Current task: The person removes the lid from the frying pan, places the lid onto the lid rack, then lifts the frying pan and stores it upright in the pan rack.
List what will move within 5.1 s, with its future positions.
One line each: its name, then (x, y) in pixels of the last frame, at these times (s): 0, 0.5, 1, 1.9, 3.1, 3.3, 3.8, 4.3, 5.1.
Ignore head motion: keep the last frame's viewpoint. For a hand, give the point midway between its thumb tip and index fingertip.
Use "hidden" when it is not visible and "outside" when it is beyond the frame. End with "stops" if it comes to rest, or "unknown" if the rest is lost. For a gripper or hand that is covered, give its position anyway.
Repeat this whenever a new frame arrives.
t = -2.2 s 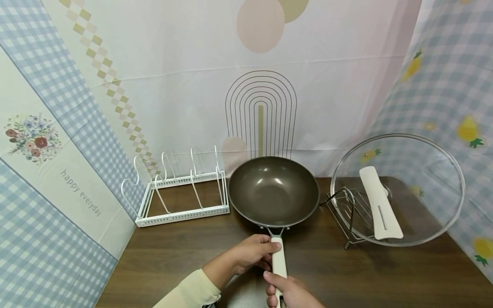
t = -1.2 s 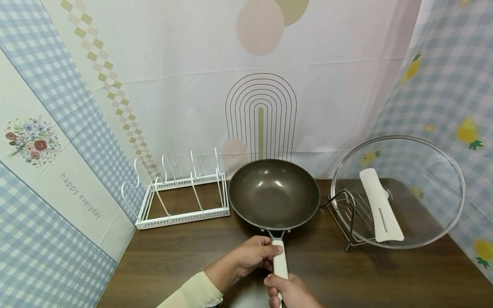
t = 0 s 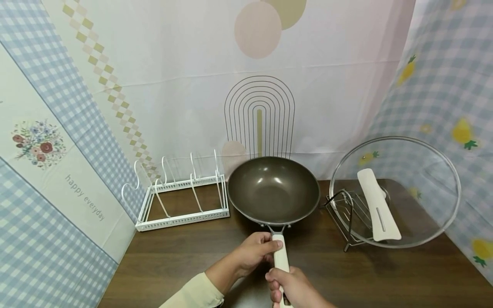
white frying pan with dark interior: (273, 192) (273, 188) (272, 184) (270, 181) (266, 177) (266, 176) (264, 173) (261, 171) (262, 169)
left hand: (283, 248) (283, 244) (283, 240) (282, 236) (281, 234) (281, 232) (280, 230) (281, 229) (284, 230)
right hand: (271, 279) (272, 276) (271, 273) (269, 269) (273, 267) (274, 268) (272, 265) (275, 265) (280, 269)

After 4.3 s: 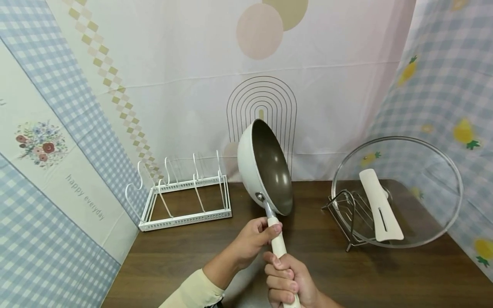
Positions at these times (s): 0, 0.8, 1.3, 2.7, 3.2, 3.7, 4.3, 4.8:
right hand: (279, 265) (284, 269) (282, 270) (265, 272) (261, 268) (260, 269) (268, 274) (268, 274)

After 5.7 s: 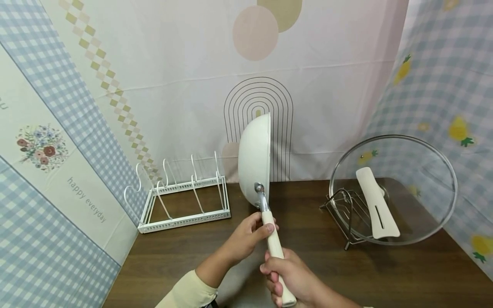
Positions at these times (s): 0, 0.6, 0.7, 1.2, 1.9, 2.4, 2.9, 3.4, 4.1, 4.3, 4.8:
white frying pan with dark interior: (255, 164) (253, 162) (252, 162) (249, 161) (247, 159) (244, 158) (241, 156) (240, 155) (236, 151) stops
left hand: (276, 224) (275, 223) (275, 223) (274, 222) (273, 221) (271, 220) (270, 217) (269, 216) (266, 213) stops
right hand: (266, 267) (267, 267) (267, 266) (266, 265) (266, 263) (266, 263) (266, 260) (265, 257) (265, 256) stops

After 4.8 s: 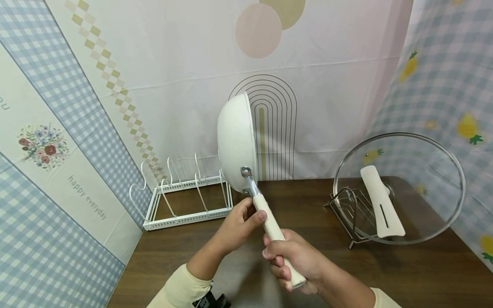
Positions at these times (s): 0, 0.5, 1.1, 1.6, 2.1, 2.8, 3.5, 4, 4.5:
white frying pan with dark interior: (237, 146) (235, 144) (232, 142) (231, 139) (228, 138) (225, 133) (221, 129) (218, 127) (215, 125)
left hand: (268, 209) (267, 208) (264, 207) (263, 205) (261, 203) (259, 200) (255, 197) (253, 194) (251, 193)
right hand: (268, 251) (268, 250) (265, 249) (263, 248) (261, 246) (258, 243) (255, 240) (252, 238) unknown

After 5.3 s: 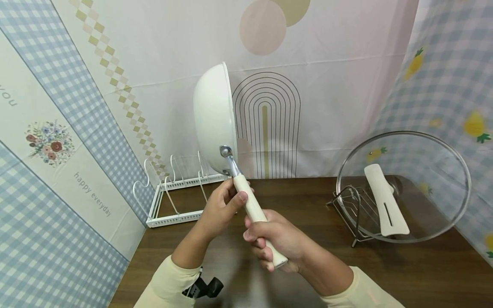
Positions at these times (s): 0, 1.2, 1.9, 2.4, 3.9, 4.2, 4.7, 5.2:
white frying pan with dark interior: (215, 121) (207, 121) (204, 120) (202, 119) (207, 131) (207, 134) (208, 138) (210, 140)
left hand: (251, 189) (243, 188) (241, 188) (240, 187) (238, 190) (238, 192) (239, 195) (239, 197)
right hand: (249, 233) (242, 232) (240, 232) (238, 231) (236, 231) (236, 232) stops

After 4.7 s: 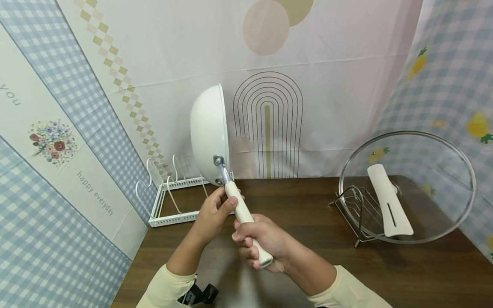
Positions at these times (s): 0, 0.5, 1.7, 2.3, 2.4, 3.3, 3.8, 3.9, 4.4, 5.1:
white frying pan with dark interior: (210, 138) (212, 139) (217, 146) (219, 149) (219, 149) (220, 155) (221, 157) (221, 157) (220, 161) (219, 163)
left hand: (241, 195) (241, 197) (244, 203) (244, 207) (244, 207) (244, 211) (244, 213) (245, 213) (244, 216) (243, 219)
right hand: (238, 234) (239, 236) (241, 239) (243, 242) (243, 242) (243, 245) (243, 246) (243, 246) (243, 249) (241, 252)

